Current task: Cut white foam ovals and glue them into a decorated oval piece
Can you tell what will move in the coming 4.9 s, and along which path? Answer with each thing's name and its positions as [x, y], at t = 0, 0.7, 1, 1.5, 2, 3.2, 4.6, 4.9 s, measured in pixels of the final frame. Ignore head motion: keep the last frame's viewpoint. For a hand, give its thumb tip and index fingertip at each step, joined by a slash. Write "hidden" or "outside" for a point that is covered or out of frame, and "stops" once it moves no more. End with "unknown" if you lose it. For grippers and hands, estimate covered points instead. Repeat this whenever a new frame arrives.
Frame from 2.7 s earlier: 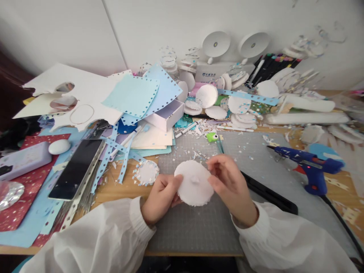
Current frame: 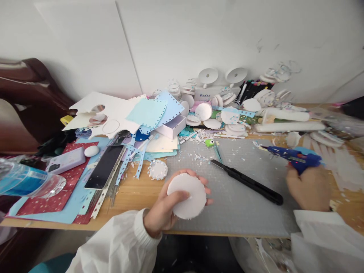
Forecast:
white foam oval with center peg: [187, 196] [188, 176] stops
blue hot glue gun: [296, 157] [230, 173] [226, 174] [224, 172] [225, 173] [228, 180] stops
left hand: [191, 192]/[194, 176] [182, 159]/[198, 165] [183, 159]/[199, 166] [184, 160]/[199, 166] stops
right hand: [287, 164]/[299, 171] [221, 178]/[226, 177] [222, 180]/[226, 177] [222, 177]/[225, 176] [223, 177]/[226, 176] [223, 185]/[228, 179] [224, 183]/[229, 181] [224, 180]/[230, 179]

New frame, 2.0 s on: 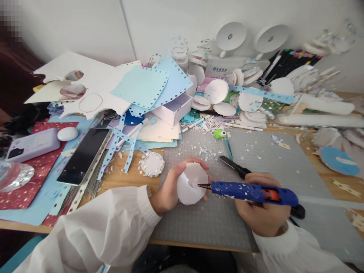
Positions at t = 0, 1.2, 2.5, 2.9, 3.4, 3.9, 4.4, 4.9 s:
white foam oval with center peg: [192, 184] [192, 184] [192, 186] [192, 185] [193, 185] [192, 186] [192, 186] [191, 231]
blue hot glue gun: [256, 193] [260, 205] [262, 207] [265, 206] [267, 213] outside [324, 172] [321, 172]
left hand: [187, 162]/[207, 168] [189, 162]/[207, 168] [192, 164]/[208, 171] [191, 164]/[208, 170] [191, 164]/[207, 170] [188, 164]/[206, 171] [187, 164]/[206, 171] [200, 188]/[227, 243]
right hand: [237, 184]/[244, 185] [234, 192]/[246, 190] [239, 193]/[247, 193] [237, 187]/[248, 190] [233, 187]/[251, 193] [292, 183]/[322, 212] [300, 173]/[315, 181] [245, 195]/[231, 183]

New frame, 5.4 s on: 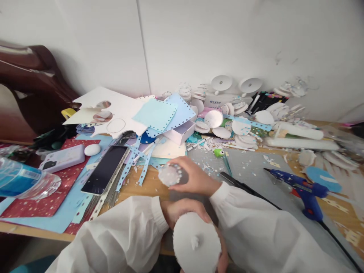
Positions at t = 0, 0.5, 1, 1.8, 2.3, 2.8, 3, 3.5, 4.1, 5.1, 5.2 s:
white foam oval with center peg: [203, 208] [203, 194] [203, 192] [200, 198] [199, 198] [203, 187] [203, 184] [200, 181] [206, 189] [205, 194] [205, 193]
foam oval with star-decorated spiral: [170, 175] [217, 175] [209, 185] [207, 192] [206, 194] [204, 181] [202, 182] [200, 184] [204, 201] stops
right hand: [174, 189]/[170, 165] [235, 172]/[211, 166] [222, 198]/[209, 168] [215, 212]/[204, 174] [214, 216]/[203, 177] [226, 192]/[218, 160] [223, 189]/[219, 161] [214, 185]/[210, 168] [203, 208]/[205, 170] [203, 211]/[202, 182] [203, 208]/[202, 182]

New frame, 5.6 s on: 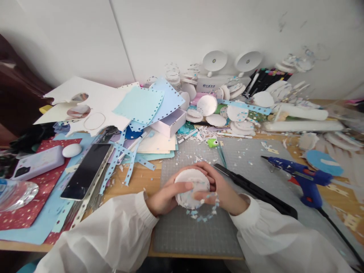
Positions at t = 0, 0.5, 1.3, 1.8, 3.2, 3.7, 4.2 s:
white foam oval with center peg: [192, 184] [191, 184] [189, 185] [179, 175] [189, 101] stops
foam oval with star-decorated spiral: [193, 193] [192, 189] [189, 182] [180, 170] [190, 98] stops
left hand: [193, 186]/[205, 175] [189, 172]/[200, 170] [182, 163]/[201, 167] [173, 154]/[194, 165] [229, 75]/[236, 79] unknown
right hand: [192, 199]/[192, 171] [192, 188]/[192, 170] [194, 180]/[192, 167] [218, 165]/[202, 155] [206, 167]/[202, 176] [217, 194]/[217, 197] [249, 196]/[244, 183]

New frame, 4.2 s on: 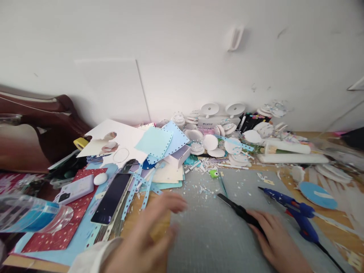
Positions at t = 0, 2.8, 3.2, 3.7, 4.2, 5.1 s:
long black foam cutter: [248, 217] [248, 217] [248, 217] [270, 214] [282, 217] [240, 178]
white foam board with cutouts: [123, 140] hidden hidden outside [213, 263] [221, 242]
teal paper with star-punched border: [154, 142] [187, 207] [195, 194] [196, 186] stops
right hand: [251, 227]/[246, 213] [225, 234]/[219, 231] [220, 200]/[220, 189] [263, 210]/[263, 206] [268, 197]/[262, 194] [232, 180]/[234, 174]

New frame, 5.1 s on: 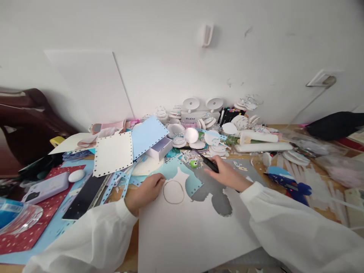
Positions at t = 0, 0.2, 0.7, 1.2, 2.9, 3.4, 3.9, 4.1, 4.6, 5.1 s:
long black foam cutter: [211, 165] [195, 157] [220, 179] [233, 193] [211, 196] [206, 190] [207, 190] [209, 190] [212, 192] [212, 190]
white foam board with cutouts: [196, 227] [197, 229] [203, 229] [198, 247] [181, 255] stops
bundle of thin metal wires: [97, 200] [97, 200] [97, 200] [97, 200] [97, 200] [97, 200] [97, 200] [97, 200] [96, 203] [88, 203]
left hand: [166, 180]/[165, 183] [175, 208]/[176, 187] outside/[196, 244] outside/[188, 258] [209, 245]/[223, 242] unknown
right hand: [207, 168]/[210, 163] [196, 165]/[197, 160] [217, 171]/[215, 169] [225, 190]/[215, 180] [197, 194]/[193, 190] [200, 188]/[200, 184] stops

